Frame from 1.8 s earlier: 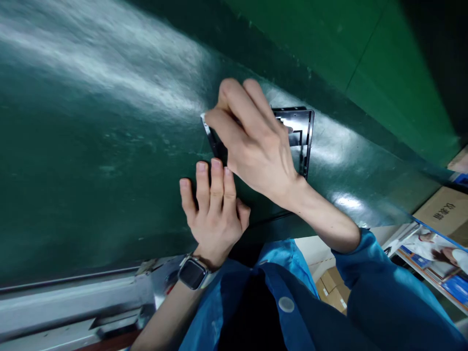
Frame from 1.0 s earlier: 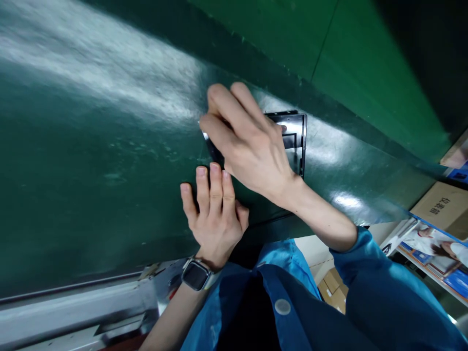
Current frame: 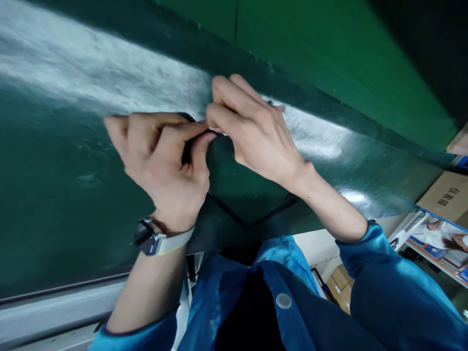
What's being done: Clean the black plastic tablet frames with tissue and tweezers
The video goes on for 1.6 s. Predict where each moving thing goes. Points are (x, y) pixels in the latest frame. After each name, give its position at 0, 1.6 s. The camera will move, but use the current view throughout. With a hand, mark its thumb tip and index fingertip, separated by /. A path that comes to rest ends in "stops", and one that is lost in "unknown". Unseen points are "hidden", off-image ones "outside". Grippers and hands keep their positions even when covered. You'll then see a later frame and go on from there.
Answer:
white tissue: (216, 130) (282, 144)
left hand: (212, 141)/(204, 125) (213, 154)/(193, 146)
right hand: (219, 106)/(226, 135) (290, 139)/(277, 141)

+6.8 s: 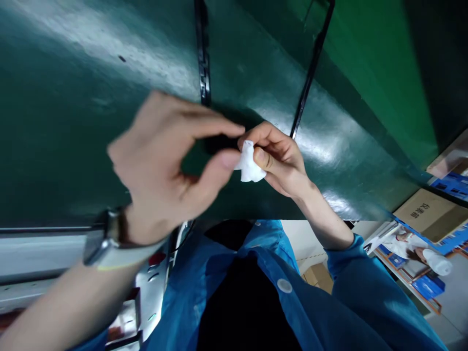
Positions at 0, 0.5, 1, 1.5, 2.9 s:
white tissue: (250, 163) (227, 164) (220, 175) (218, 171) (222, 187)
thin metal tweezers: hidden (250, 147) (241, 166) (236, 165) hidden
left hand: (238, 149)/(222, 126) (211, 152)/(213, 148) (201, 158)/(215, 160) (221, 171)/(211, 165) (224, 177)/(213, 165)
right hand: (247, 143)/(229, 145) (251, 155)/(250, 148) (241, 160)/(222, 161) (243, 161)/(218, 152) (235, 179)/(217, 176)

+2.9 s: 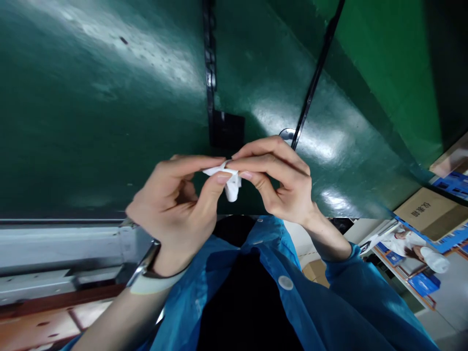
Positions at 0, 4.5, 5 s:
white tissue: (228, 180) (215, 137) (215, 141)
right hand: (242, 172)/(223, 169) (219, 136)/(218, 146) (217, 138)/(221, 148)

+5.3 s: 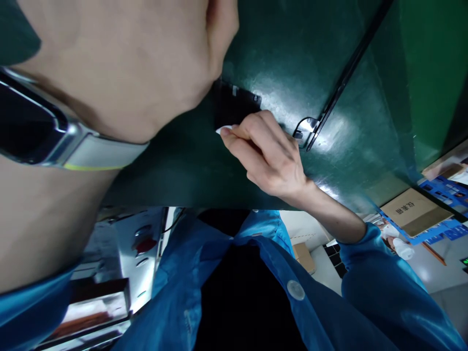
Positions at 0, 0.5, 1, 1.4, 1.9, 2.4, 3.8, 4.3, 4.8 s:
black plastic tablet frame: hidden outside outside outside outside outside (263, 6) (261, 5) (260, 2)
white tissue: (223, 129) (226, 134) (224, 113) (220, 85) outside outside outside outside outside
right hand: (227, 127)/(226, 141) (228, 141)/(228, 144) (229, 122)/(225, 123) (231, 88)/(226, 101) outside/(205, 25) unknown

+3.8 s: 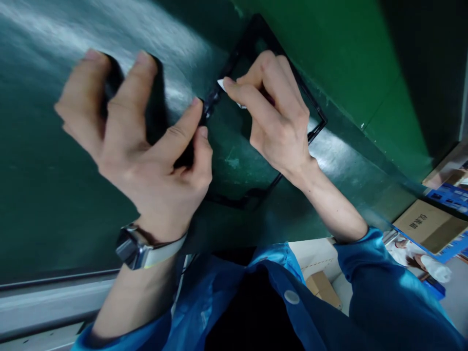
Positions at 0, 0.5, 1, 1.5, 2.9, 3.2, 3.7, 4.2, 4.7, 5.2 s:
black plastic tablet frame: (252, 127) (251, 126) (250, 126) (248, 125) (255, 131) (255, 132) (255, 132) (236, 179) (245, 179) (245, 179)
white tissue: (223, 85) (220, 95) (209, 106) (207, 102) (253, 44) (250, 51) (248, 59) (259, 168) (248, 215) (232, 143)
left hand: (208, 154)/(202, 106) (199, 149)/(199, 106) (199, 150)/(201, 108) (198, 149)/(201, 109) (203, 148)/(207, 114) (203, 145)/(208, 114) (203, 146)/(207, 114) (197, 189)/(186, 171) (234, 195)/(231, 196) (213, 170)/(187, 147)
right hand: (236, 77)/(211, 86) (246, 94)/(210, 95) (226, 102)/(205, 112) (229, 98)/(206, 106) (276, 31)/(245, 57) (263, 47)/(240, 66) (257, 50)/(237, 68) (242, 150)/(229, 146) (231, 205)/(229, 191) (249, 155)/(228, 145)

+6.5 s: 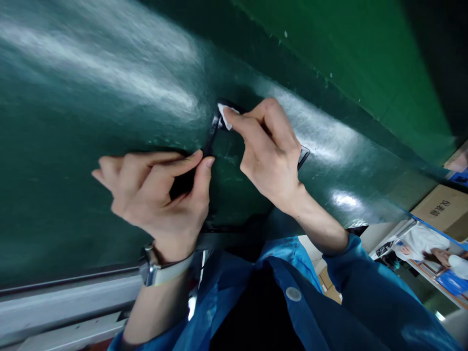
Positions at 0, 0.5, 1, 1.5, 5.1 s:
black plastic tablet frame: (244, 174) (246, 170) (246, 167) (257, 161) hidden
white tissue: (226, 115) (243, 119) (224, 106) (223, 108) (335, 155)
left hand: (212, 163)/(199, 158) (214, 163)/(202, 160) (224, 149)/(192, 139) (226, 121)/(206, 117) unknown
right hand: (242, 122)/(215, 116) (260, 124)/(231, 108) (251, 104)/(218, 118) (237, 90)/(226, 119) (339, 150)/(324, 147)

